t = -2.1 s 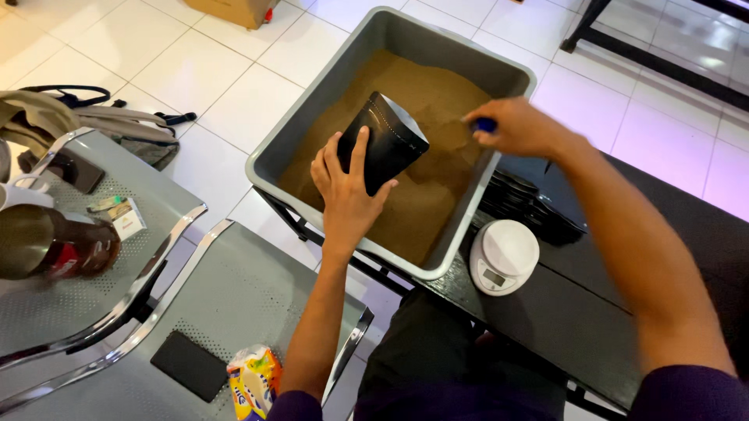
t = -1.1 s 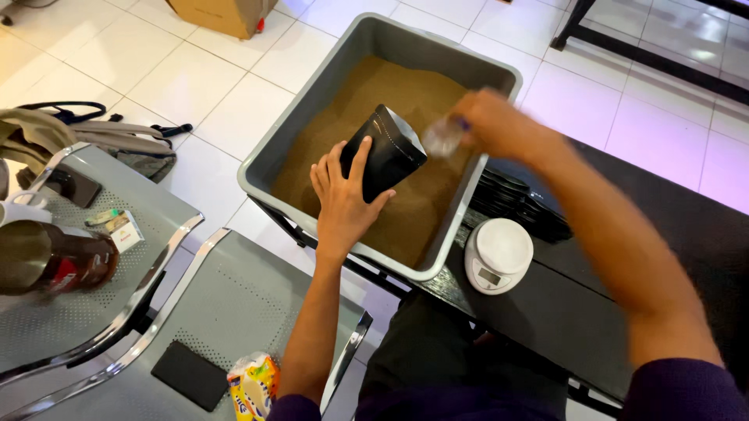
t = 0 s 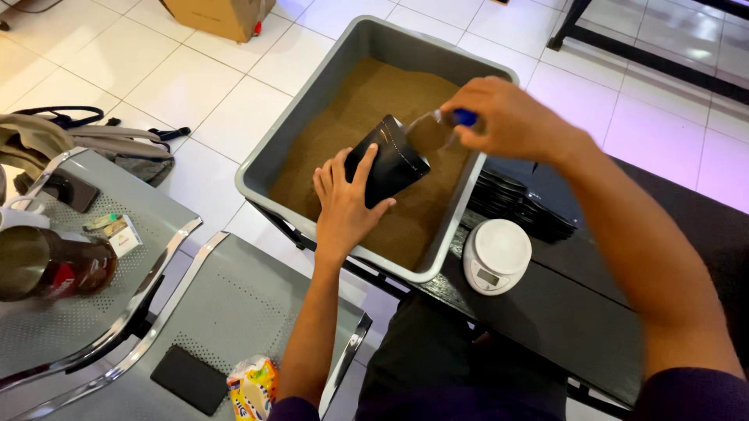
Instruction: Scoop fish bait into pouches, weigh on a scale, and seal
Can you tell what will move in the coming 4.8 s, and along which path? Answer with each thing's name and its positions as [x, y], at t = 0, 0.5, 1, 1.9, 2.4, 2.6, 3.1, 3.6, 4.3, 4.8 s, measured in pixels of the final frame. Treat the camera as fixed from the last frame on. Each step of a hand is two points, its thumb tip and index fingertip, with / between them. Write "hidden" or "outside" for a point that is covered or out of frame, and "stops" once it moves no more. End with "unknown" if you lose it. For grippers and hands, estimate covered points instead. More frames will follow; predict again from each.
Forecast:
black stand-up pouch: [387, 160] [385, 158] [384, 157] [384, 160] [371, 154] [371, 158] [380, 163] [376, 162] [391, 158] [587, 273]
cut plastic bottle scoop with blue cap: [437, 129] [447, 118] [417, 183] [420, 124] [395, 200] [404, 193] [456, 113] [420, 111] [415, 166] [412, 192]
left hand: [393, 203]/[373, 148] [391, 202]/[370, 145] [391, 198]/[367, 143] [391, 201]/[370, 146] [385, 189]/[336, 131] [388, 192]/[334, 132] [390, 199]/[355, 135] [390, 195]/[348, 134] [433, 182]/[353, 127] [597, 311]/[577, 246]
right hand: [458, 133]/[443, 115] [464, 124]/[457, 100] [425, 193]/[425, 182] [443, 130]/[423, 105] [399, 210]/[399, 200] [411, 199]/[403, 191] [482, 111]/[464, 96] [432, 124]/[424, 93] [401, 198]/[404, 174] [580, 296]/[587, 286]

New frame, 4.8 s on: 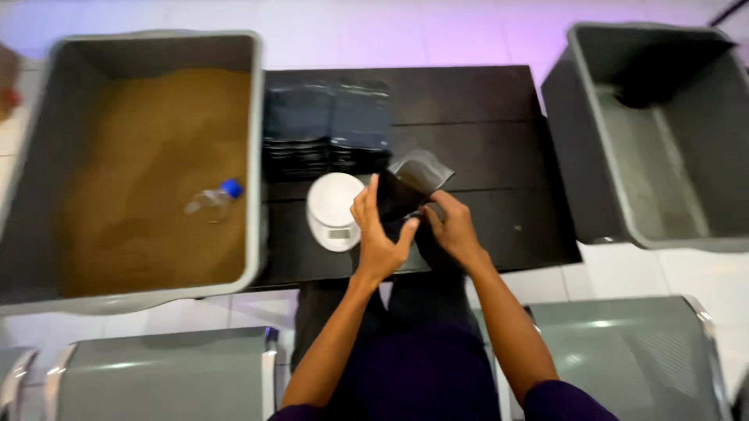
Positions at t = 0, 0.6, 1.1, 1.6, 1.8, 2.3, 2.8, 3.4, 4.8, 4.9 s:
black stand-up pouch: [408, 189] [418, 230] [426, 231] [341, 188] [335, 185] [335, 188] [335, 188] [334, 184] [420, 219] [420, 220]
left hand: [417, 222]/[372, 176] [394, 231]/[397, 225] [395, 235]/[399, 228] [316, 206]/[316, 202] [309, 202]/[308, 194] [296, 212]/[298, 201] [298, 210]/[298, 201] [302, 205]/[297, 189] [393, 212]/[396, 211] [394, 212]/[396, 210]
right hand: [423, 209]/[423, 198] [433, 232]/[435, 232] [444, 231]/[439, 225] [363, 196]/[366, 194] [356, 193]/[359, 190] [401, 187]/[397, 174] [387, 190]/[384, 184] [363, 197]/[362, 185] [446, 213]/[448, 218] [449, 211]/[449, 217]

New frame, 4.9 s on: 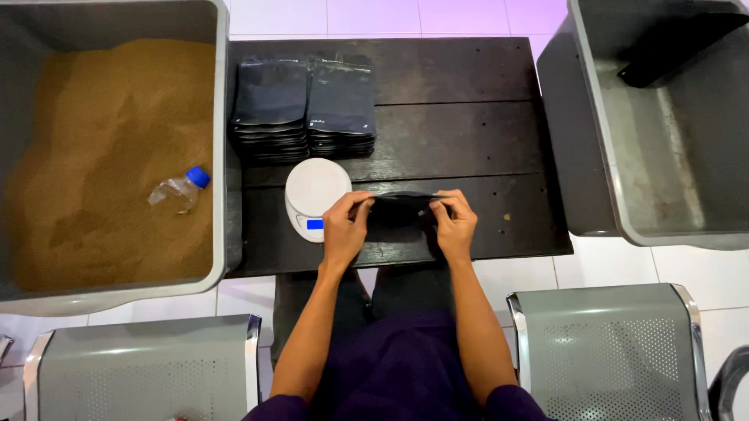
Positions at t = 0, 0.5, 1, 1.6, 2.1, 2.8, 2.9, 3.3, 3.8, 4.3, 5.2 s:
black stand-up pouch: [401, 208] [407, 206] [412, 217] [409, 212] [409, 207] [409, 212] [411, 211] [410, 215] [410, 221] [413, 216] [408, 214]
left hand: [372, 201]/[375, 198] [406, 209]/[409, 193] [406, 210]/[409, 197] [401, 205]/[406, 199] [403, 206]/[408, 195] [408, 209]/[411, 203] [411, 213]/[413, 206] [415, 215]/[416, 208] [417, 215]/[417, 211] [403, 212]/[412, 199] [398, 208]/[404, 192]
right hand: [433, 198]/[433, 204] [416, 205]/[415, 196] [412, 207]/[414, 200] [412, 202]/[414, 199] [416, 201]/[416, 199] [411, 207]/[417, 204] [412, 209]/[419, 203] [410, 214]/[415, 210] [412, 213]/[417, 212] [427, 211]/[427, 206] [428, 206]/[429, 202]

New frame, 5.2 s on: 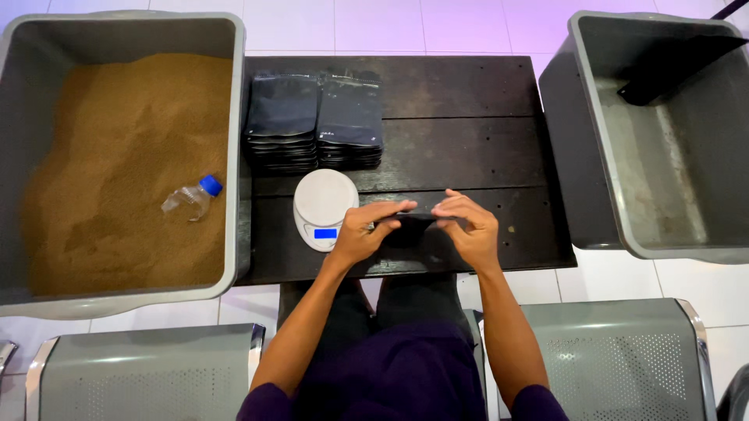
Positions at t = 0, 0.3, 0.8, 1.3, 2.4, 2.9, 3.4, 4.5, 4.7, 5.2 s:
black stand-up pouch: [414, 226] [416, 229] [405, 230] [517, 192] [680, 102] [676, 92] stops
left hand: [404, 220]/[411, 203] [418, 224]/[418, 220] [400, 233]/[396, 207] [501, 199]/[502, 174] [568, 190]/[570, 163] [574, 192]/[571, 172] [575, 193]/[573, 173] [324, 193]/[328, 184] [311, 207]/[317, 198] [337, 203]/[344, 194]
right hand: [433, 218]/[435, 214] [418, 227]/[424, 222] [406, 242]/[428, 197] [482, 207]/[548, 157] [642, 117]/[704, 105] [637, 104]/[702, 90] [620, 136]/[664, 121] [347, 140]/[344, 114] [340, 136]/[338, 123] [358, 123]/[362, 123]

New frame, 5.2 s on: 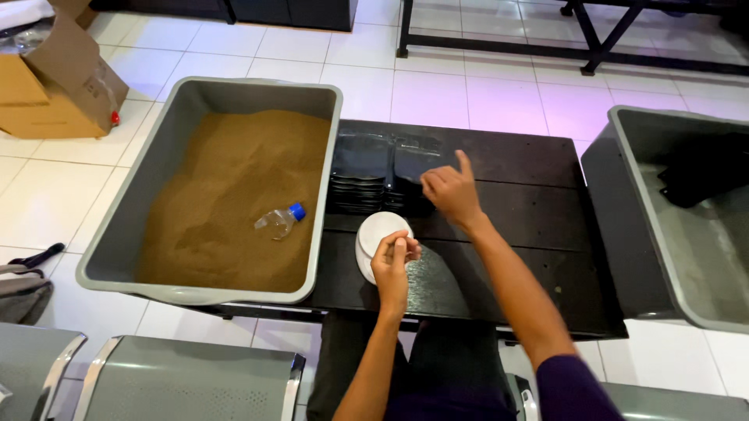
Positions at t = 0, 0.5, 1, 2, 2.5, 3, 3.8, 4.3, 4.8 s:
black stand-up pouch: [418, 161] [437, 215] [425, 257] [399, 242] [379, 234] [391, 254] [435, 202] [455, 206] [451, 231]
left hand: [400, 240]/[406, 233] [412, 247]/[406, 237] [392, 261]/[390, 247] [431, 277]/[405, 226] [425, 266]/[423, 229] [426, 265]/[433, 230] [472, 238]/[487, 217] [497, 253]/[516, 238] [429, 200]/[420, 187]
right hand: [422, 177]/[425, 178] [437, 261]/[433, 254] [465, 263]/[455, 250] [424, 290]/[419, 248] [428, 269]/[424, 257] [440, 258]/[440, 253] [469, 262]/[469, 231] [491, 273]/[471, 258] [499, 270]/[470, 246]

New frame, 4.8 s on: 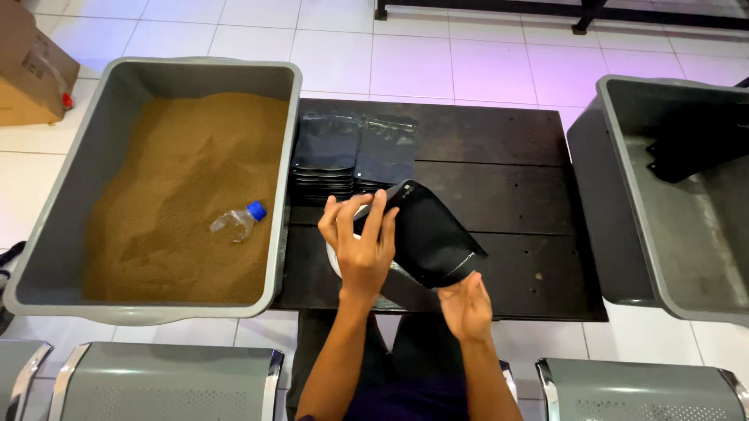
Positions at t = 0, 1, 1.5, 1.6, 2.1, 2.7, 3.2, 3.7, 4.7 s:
cut plastic bottle scoop with blue cap: [238, 220] [238, 220] [238, 220] [238, 220] [238, 220] [235, 151] [231, 183] [188, 144] [223, 209]
black stand-up pouch: [424, 234] [412, 234] [291, 182] [247, 195] [102, 213] [127, 213] [128, 223] [146, 223] [138, 210]
left hand: [395, 206]/[383, 192] [355, 225]/[351, 223] [350, 232]/[322, 217] [317, 242]/[272, 218] [152, 211]/[28, 211] [189, 220]/[100, 184] [192, 216]/[117, 180] [211, 226]/[139, 184] [188, 213]/[102, 183]
right hand: [478, 272]/[447, 245] [482, 275]/[468, 284] [312, 278]/[322, 238] [266, 293]/[273, 245] [261, 219]/[255, 195] [258, 157]/[249, 137] [247, 180]/[245, 170] [219, 138]/[194, 127] [230, 220]/[233, 204]

